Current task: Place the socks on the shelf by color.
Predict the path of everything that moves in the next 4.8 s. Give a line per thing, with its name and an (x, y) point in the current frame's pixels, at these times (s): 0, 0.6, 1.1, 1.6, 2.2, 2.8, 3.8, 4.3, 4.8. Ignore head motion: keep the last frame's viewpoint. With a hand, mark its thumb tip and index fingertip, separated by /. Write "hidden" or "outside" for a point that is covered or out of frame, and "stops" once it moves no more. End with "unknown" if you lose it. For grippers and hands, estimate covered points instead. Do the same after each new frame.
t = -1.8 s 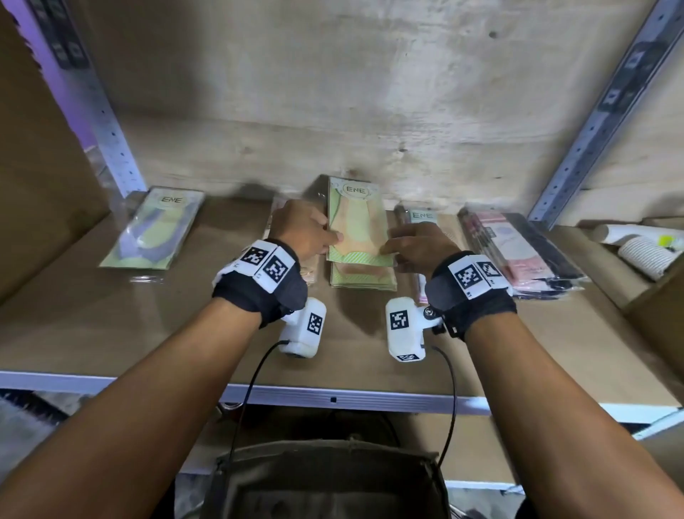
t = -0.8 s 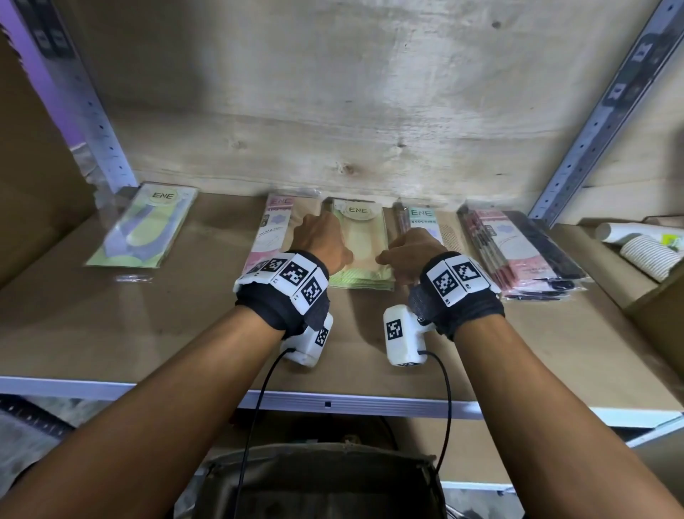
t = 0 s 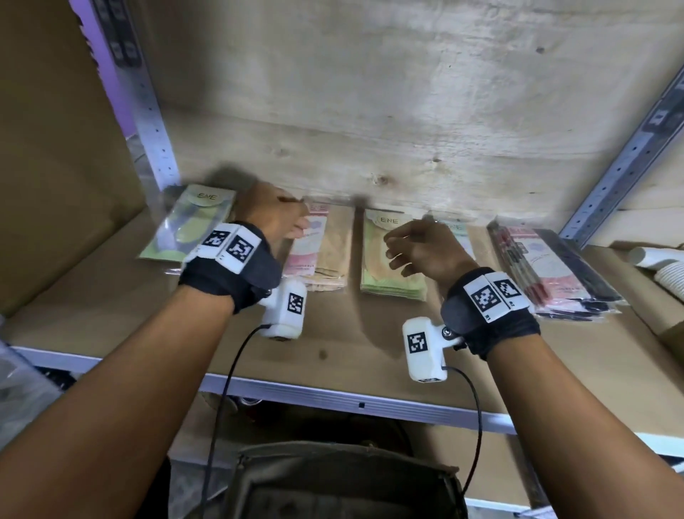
green packet of gray socks: (190, 222) (190, 222) (202, 230) (255, 253) (365, 272) (392, 275) (390, 232) (397, 245) (399, 245)
left hand: (306, 212)/(304, 216) (164, 228)/(154, 221) (163, 242)/(158, 234) (203, 201)/(202, 206) (322, 198)/(321, 210) (339, 197)/(341, 215) (373, 254)/(360, 243) (379, 264)/(367, 250) (378, 266)/(366, 252)
right hand: (392, 245)/(389, 244) (228, 243)/(219, 236) (210, 248)/(224, 252) (289, 251)/(293, 252) (416, 281)/(410, 271) (445, 288)/(439, 280) (402, 268)/(413, 259) (410, 271)/(425, 262) (411, 275)/(428, 264)

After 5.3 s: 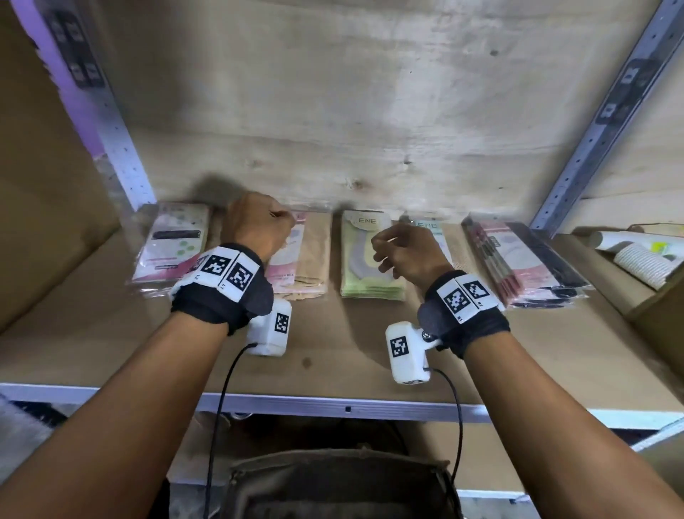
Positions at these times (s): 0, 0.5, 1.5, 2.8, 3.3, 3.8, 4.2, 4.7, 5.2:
pink packet of tan stockings: (173, 242) (173, 242) (238, 202) (417, 246) (398, 303) (369, 287) (344, 276) (336, 233) (305, 220)
left hand: (295, 217)/(293, 226) (143, 236)/(140, 235) (199, 214)/(188, 178) (402, 234)/(399, 232) (344, 221)/(344, 225) (306, 204)/(301, 239) (306, 199)/(317, 224) (236, 204)/(242, 225) (300, 257)/(297, 246)
right hand: (376, 246)/(376, 246) (231, 247)/(224, 237) (257, 186)/(255, 185) (448, 288)/(451, 277) (446, 300)/(438, 306) (429, 305)/(420, 295) (411, 307)/(405, 289) (379, 275)/(379, 260) (330, 257)/(330, 251)

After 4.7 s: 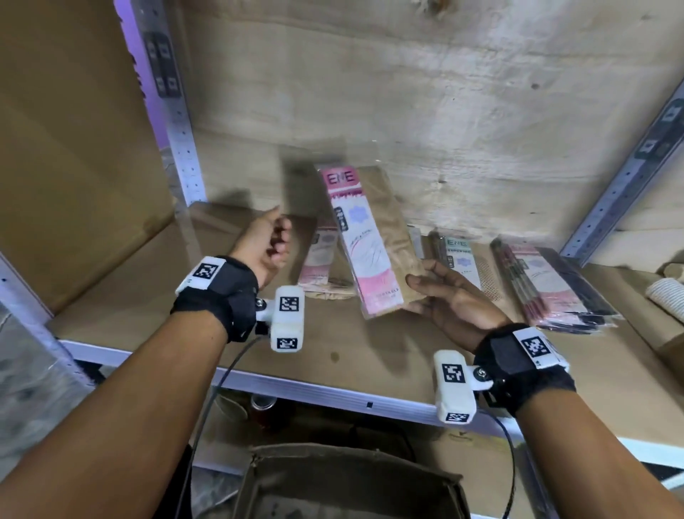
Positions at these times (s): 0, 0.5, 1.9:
pink packet of tan stockings: (373, 240) (344, 225) (334, 245)
left hand: (283, 206)/(288, 225) (337, 259)/(333, 249) (319, 267)/(310, 263)
right hand: (410, 281)/(411, 267) (364, 262)/(364, 257) (345, 272)/(359, 260)

